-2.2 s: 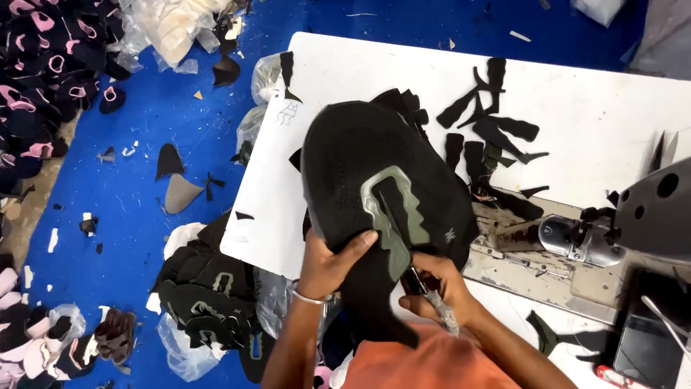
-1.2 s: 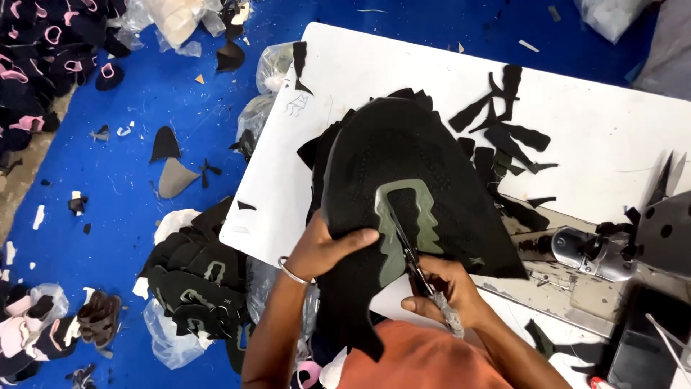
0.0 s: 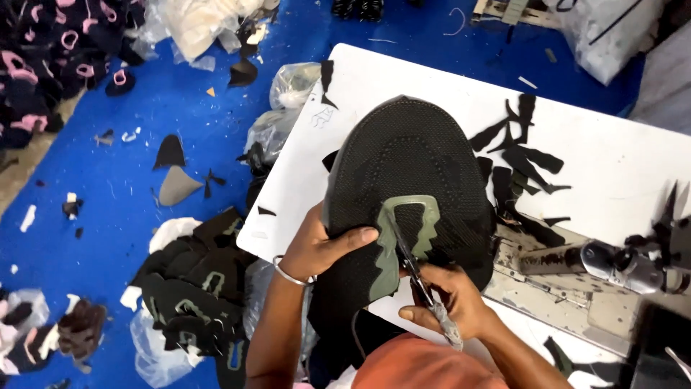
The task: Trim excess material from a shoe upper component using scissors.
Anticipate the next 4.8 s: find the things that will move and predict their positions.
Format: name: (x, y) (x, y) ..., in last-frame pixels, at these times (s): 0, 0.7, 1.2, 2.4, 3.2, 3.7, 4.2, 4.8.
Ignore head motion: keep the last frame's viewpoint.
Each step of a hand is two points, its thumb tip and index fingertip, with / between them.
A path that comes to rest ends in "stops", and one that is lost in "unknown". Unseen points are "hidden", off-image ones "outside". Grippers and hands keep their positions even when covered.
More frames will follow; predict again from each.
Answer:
metal scissors with wrapped handle: (415, 270) (404, 248) (404, 245) (390, 244) (378, 236) (391, 281) (360, 220) (377, 225)
black shoe upper with green trim: (405, 211) (400, 192) (395, 193) (376, 205) (376, 211) (387, 208) (381, 200) (394, 222)
left hand: (372, 233)/(373, 203) (370, 199)/(364, 170) (368, 203)/(363, 181) (350, 193)/(346, 162) (335, 205)/(336, 186) (351, 216)/(343, 196) (328, 187)/(320, 156) (349, 219)/(342, 184)
right hand: (404, 314)/(401, 282) (397, 285)/(393, 257) (404, 284)/(386, 251) (389, 288)/(375, 230) (393, 283)/(379, 238) (390, 259)/(383, 212) (399, 257)/(396, 231) (377, 312)/(378, 287)

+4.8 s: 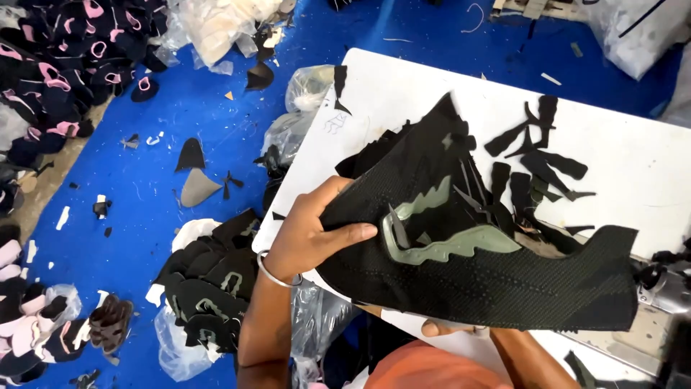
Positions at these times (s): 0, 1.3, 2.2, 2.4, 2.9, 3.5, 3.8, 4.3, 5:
metal scissors with wrapped handle: (402, 238) (400, 241) (388, 234) (394, 225) (395, 227) (396, 229) (397, 233) (400, 233) (404, 226)
black shoe upper with green trim: (421, 238) (425, 227) (408, 208) (410, 201) (394, 201) (402, 211) (404, 212) (407, 217) (419, 218)
left hand: (374, 234)/(367, 197) (380, 232)/(372, 206) (373, 222)/(375, 197) (388, 222)/(384, 198) (384, 224)/(383, 211) (387, 226)/(384, 213) (391, 230)/(386, 220) (399, 230)/(394, 214) (401, 221)/(398, 199)
right hand: (403, 328)/(404, 302) (429, 311)/(425, 294) (431, 303)/(434, 250) (431, 301)/(434, 252) unknown

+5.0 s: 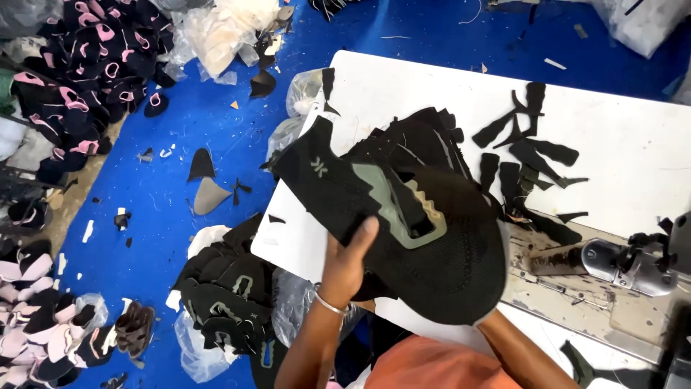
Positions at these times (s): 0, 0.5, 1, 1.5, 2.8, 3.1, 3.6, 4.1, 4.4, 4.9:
metal scissors with wrapped handle: (406, 225) (413, 230) (408, 237) (408, 240) (409, 236) (402, 236) (396, 233) (432, 300) (489, 273) (437, 297)
black shoe upper with green trim: (402, 221) (400, 233) (392, 235) (393, 239) (380, 244) (382, 247) (383, 248) (281, 227) (313, 247) (355, 263)
left hand: (383, 226)/(380, 203) (380, 232)/(378, 216) (376, 232)/(372, 215) (362, 228)/(359, 199) (361, 238)/(359, 222) (357, 243)/(352, 226) (355, 248)/(352, 229) (259, 223)/(240, 203) (316, 229)/(311, 202) (369, 251)/(368, 214)
right hand: (453, 328)/(445, 294) (463, 334)/(454, 299) (463, 336)/(455, 301) (453, 327)/(446, 294) (457, 332)/(449, 296) (431, 303)/(424, 267) (419, 288)/(413, 252) (443, 335)/(437, 289) (471, 310)/(485, 264) (437, 351)/(406, 278)

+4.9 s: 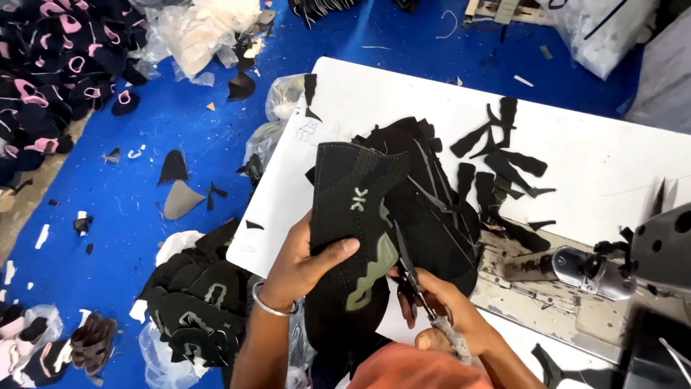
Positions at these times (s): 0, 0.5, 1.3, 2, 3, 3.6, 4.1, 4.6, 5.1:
metal scissors with wrapped handle: (419, 290) (417, 287) (415, 260) (428, 263) (437, 236) (443, 274) (451, 321) (442, 251) (411, 283)
black shoe upper with green trim: (351, 243) (348, 243) (364, 245) (128, 289) (154, 293) stops
black shoe upper with green trim: (426, 216) (426, 216) (426, 216) (426, 216) (333, 235) (236, 193) (361, 202) (387, 204) (385, 191)
left hand: (355, 243)/(354, 208) (353, 241)/(351, 209) (362, 239)/(361, 225) (224, 314)/(202, 306) (357, 226)/(320, 208) (305, 232)/(299, 207) (371, 257)/(367, 243) (379, 265)/(377, 252) (344, 235)/(343, 215)
right hand: (420, 341)/(389, 273) (404, 319)/(406, 288) (398, 280)/(411, 273) (415, 293)/(430, 276) (418, 274)/(434, 266) (421, 307)/(426, 281) (431, 332)/(422, 289) (426, 321)/(415, 283) (411, 320)/(402, 296)

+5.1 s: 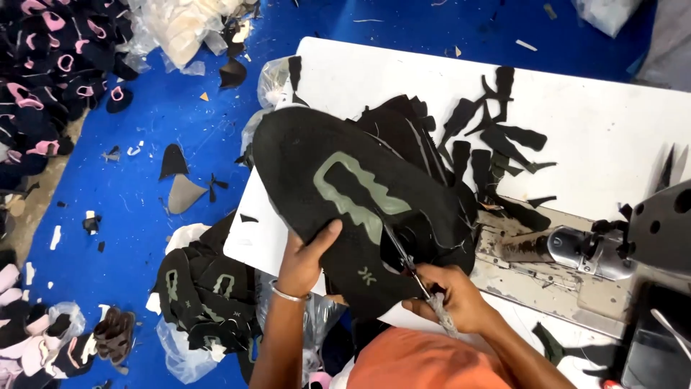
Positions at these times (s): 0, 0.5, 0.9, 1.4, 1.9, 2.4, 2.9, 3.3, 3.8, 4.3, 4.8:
metal scissors with wrapped handle: (413, 271) (418, 267) (427, 256) (422, 268) (417, 280) (413, 282) (413, 278) (409, 275) (406, 273) (412, 281) (404, 274)
black shoe upper with green trim: (356, 197) (376, 206) (384, 206) (382, 204) (388, 206) (387, 217) (388, 222) (389, 224) (382, 224) stops
left hand: (339, 229)/(338, 208) (364, 242)/(364, 225) (372, 243)/(372, 219) (365, 239)/(366, 225) (355, 240)/(355, 230) (357, 247)/(357, 226) (361, 250)/(362, 228) (361, 255)/(365, 227) (358, 254)/(359, 222) (369, 254)/(367, 233) (353, 249)/(353, 220)
right hand: (414, 308)/(405, 284) (423, 297)/(410, 263) (423, 294)/(411, 272) (418, 306)/(406, 248) (408, 322)/(398, 287) (407, 336)/(396, 291) (407, 329)/(394, 291) (411, 324)/(396, 287) (407, 316)/(394, 280) (395, 309)/(389, 281) (398, 307)/(402, 285)

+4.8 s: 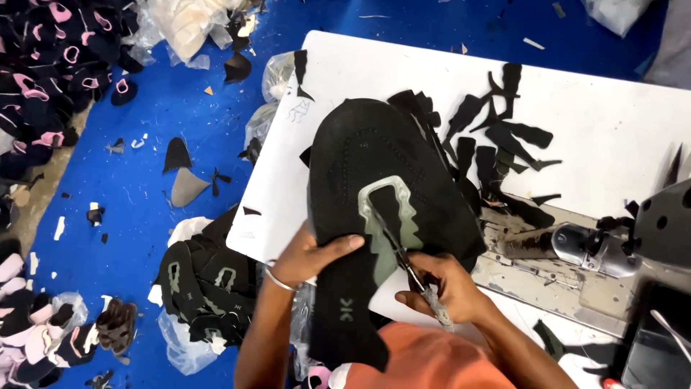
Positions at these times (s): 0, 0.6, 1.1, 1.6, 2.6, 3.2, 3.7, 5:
metal scissors with wrapped handle: (408, 267) (411, 268) (412, 272) (408, 259) (413, 255) (417, 252) (405, 216) (386, 209)
black shoe upper with green trim: (387, 216) (386, 226) (384, 225) (390, 222) (389, 230) (390, 219) (401, 206) (406, 198)
left hand: (358, 240)/(358, 212) (367, 237)/(366, 217) (367, 239)/(367, 223) (369, 237)/(368, 222) (370, 221)/(363, 183) (361, 213)/(357, 168) (367, 202)/(357, 169) (360, 237)/(349, 214)
right hand: (402, 300)/(406, 279) (407, 320)/(392, 277) (398, 311)/(391, 279) (410, 299)/(390, 265) (407, 305)/(391, 260) (423, 292)/(405, 271) (418, 279)/(394, 228) (390, 282)/(395, 269)

